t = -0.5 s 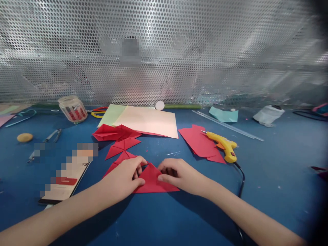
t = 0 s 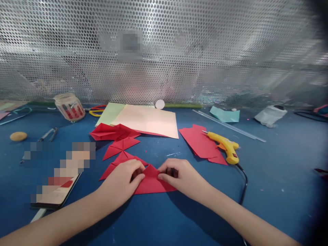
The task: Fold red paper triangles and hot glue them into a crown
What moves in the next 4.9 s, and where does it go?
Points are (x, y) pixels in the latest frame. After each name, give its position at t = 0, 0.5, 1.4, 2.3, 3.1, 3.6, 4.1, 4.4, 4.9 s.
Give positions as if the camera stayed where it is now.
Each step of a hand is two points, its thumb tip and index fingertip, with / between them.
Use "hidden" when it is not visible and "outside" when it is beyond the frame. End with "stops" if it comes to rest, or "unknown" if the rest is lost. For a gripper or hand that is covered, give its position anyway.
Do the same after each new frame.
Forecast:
left hand: (147, 174)/(145, 172) (146, 175)/(148, 167) (146, 179)/(151, 181) (146, 190)/(152, 187) (146, 186)/(150, 188) (148, 185)/(152, 186) (147, 189)/(152, 187) (146, 185)/(152, 185) (139, 186)/(150, 181)
right hand: (160, 175)/(157, 177) (158, 173)/(155, 173) (162, 177)/(157, 182) (161, 182)/(157, 185) (163, 181)/(155, 185) (168, 177)/(160, 183) (156, 177)/(163, 178) (158, 175)/(156, 177) (159, 178)/(152, 181)

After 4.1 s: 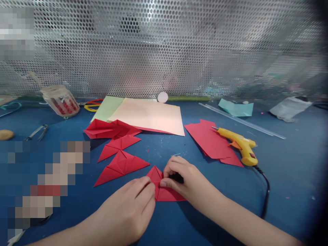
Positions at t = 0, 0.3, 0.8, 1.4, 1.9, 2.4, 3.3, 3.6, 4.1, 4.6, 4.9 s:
yellow hot glue gun: (241, 141) (241, 141) (241, 141) (241, 141) (241, 141) (242, 130) (242, 114) (220, 128) (198, 175) (192, 176) (197, 179)
left hand: (149, 201)/(156, 195) (148, 198)/(156, 193) (139, 197)/(152, 188) (149, 205)/(155, 192) (133, 210)/(155, 199) (143, 203)/(162, 187) (143, 187)/(146, 185) (134, 190)/(154, 186) (134, 186)/(153, 176) (134, 188)/(153, 179) (134, 188)/(154, 180)
right hand: (159, 180)/(168, 183) (162, 179)/(159, 183) (164, 183)/(155, 186) (164, 186)/(152, 185) (173, 176)/(158, 172) unknown

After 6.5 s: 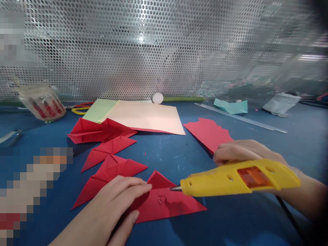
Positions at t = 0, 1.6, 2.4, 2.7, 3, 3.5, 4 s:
yellow hot glue gun: (240, 178) (207, 187) (207, 181) (212, 185) (207, 183) (208, 172) (207, 182)
right hand: (226, 169)/(219, 167) (198, 176)/(198, 174) (202, 176)/(198, 178) (203, 175)/(198, 177) (201, 176)/(198, 179) (205, 170)/(200, 172) (204, 169)/(203, 176)

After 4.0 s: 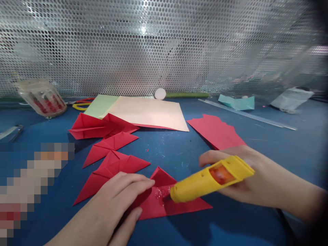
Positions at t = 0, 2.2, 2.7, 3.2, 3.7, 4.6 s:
yellow hot glue gun: (213, 179) (209, 171) (207, 169) (215, 176) (219, 183) (220, 171)
right hand: (209, 167)/(208, 173) (202, 171)/(200, 172) (204, 168)/(201, 169) (209, 168)/(208, 171) (204, 171)/(210, 179) (216, 165)/(216, 173)

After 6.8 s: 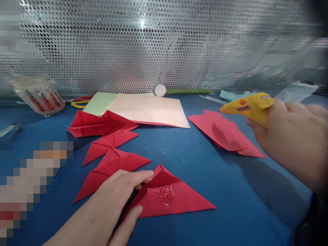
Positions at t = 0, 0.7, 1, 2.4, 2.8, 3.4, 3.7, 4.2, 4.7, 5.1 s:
large red folded paper triangle: (163, 195) (163, 197) (163, 197) (163, 195) (163, 195) (164, 195) (164, 195) (163, 193) (165, 202) (151, 219)

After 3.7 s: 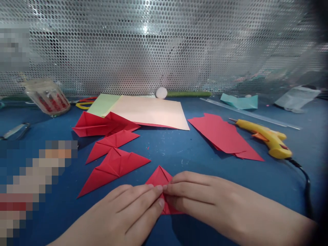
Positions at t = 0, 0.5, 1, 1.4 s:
large red folded paper triangle: (162, 193) (162, 190) (163, 199) (150, 215)
left hand: (142, 210)/(163, 203) (153, 218)/(167, 205) (149, 233)/(162, 209) (145, 228)/(151, 214)
right hand: (187, 210)/(163, 208) (186, 209)/(164, 220) (152, 164)/(132, 160) (118, 160)/(109, 156)

